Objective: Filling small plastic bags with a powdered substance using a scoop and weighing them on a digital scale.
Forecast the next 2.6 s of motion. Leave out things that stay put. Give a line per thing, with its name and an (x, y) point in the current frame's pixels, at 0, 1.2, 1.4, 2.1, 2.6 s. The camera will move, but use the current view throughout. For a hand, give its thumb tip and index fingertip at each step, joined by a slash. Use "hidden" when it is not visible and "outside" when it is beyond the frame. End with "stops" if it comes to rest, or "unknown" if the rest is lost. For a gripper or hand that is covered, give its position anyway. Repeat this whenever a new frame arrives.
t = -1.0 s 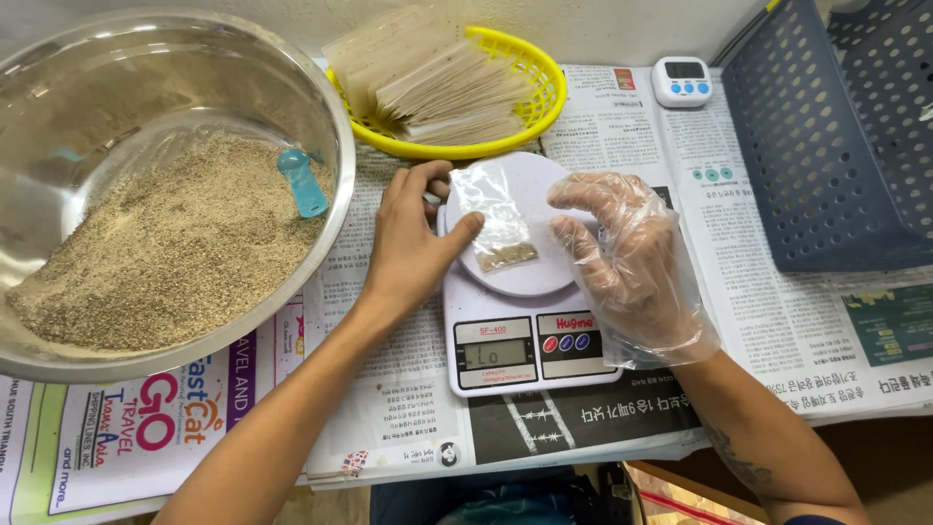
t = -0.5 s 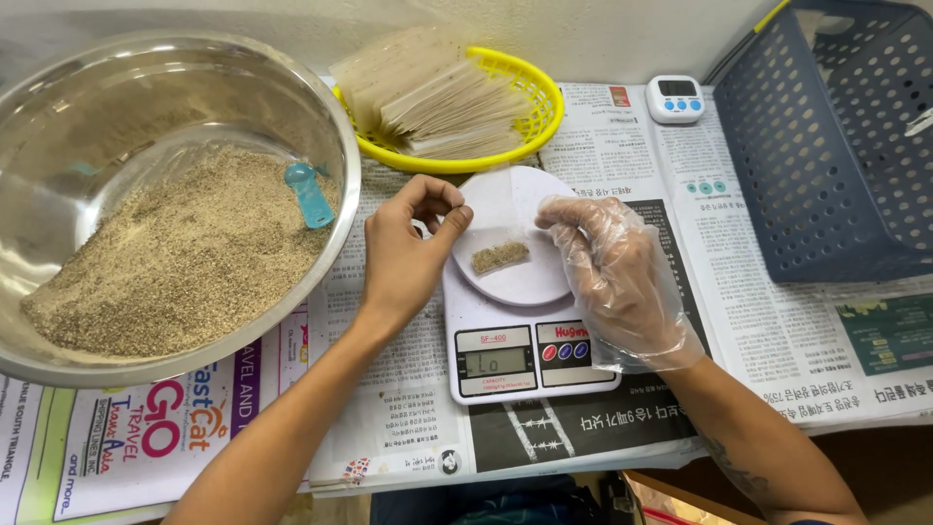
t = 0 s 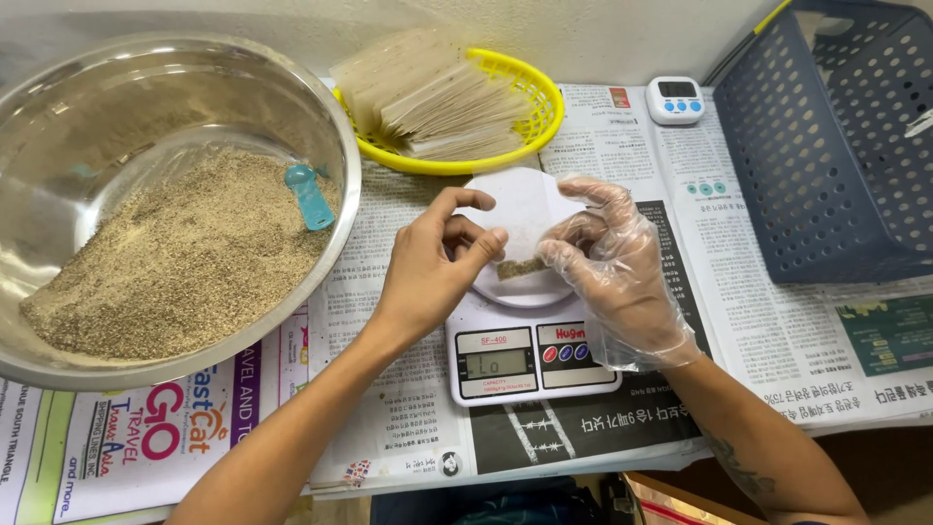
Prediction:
left hand: (503, 230)/(493, 211) (525, 256)/(522, 265) (527, 254)/(524, 271) (524, 242)/(513, 267) (519, 241)/(514, 269)
right hand: (547, 254)/(557, 189) (532, 262)/(532, 233) (545, 244)/(526, 251) (537, 241)/(525, 255) (540, 255)/(534, 288)

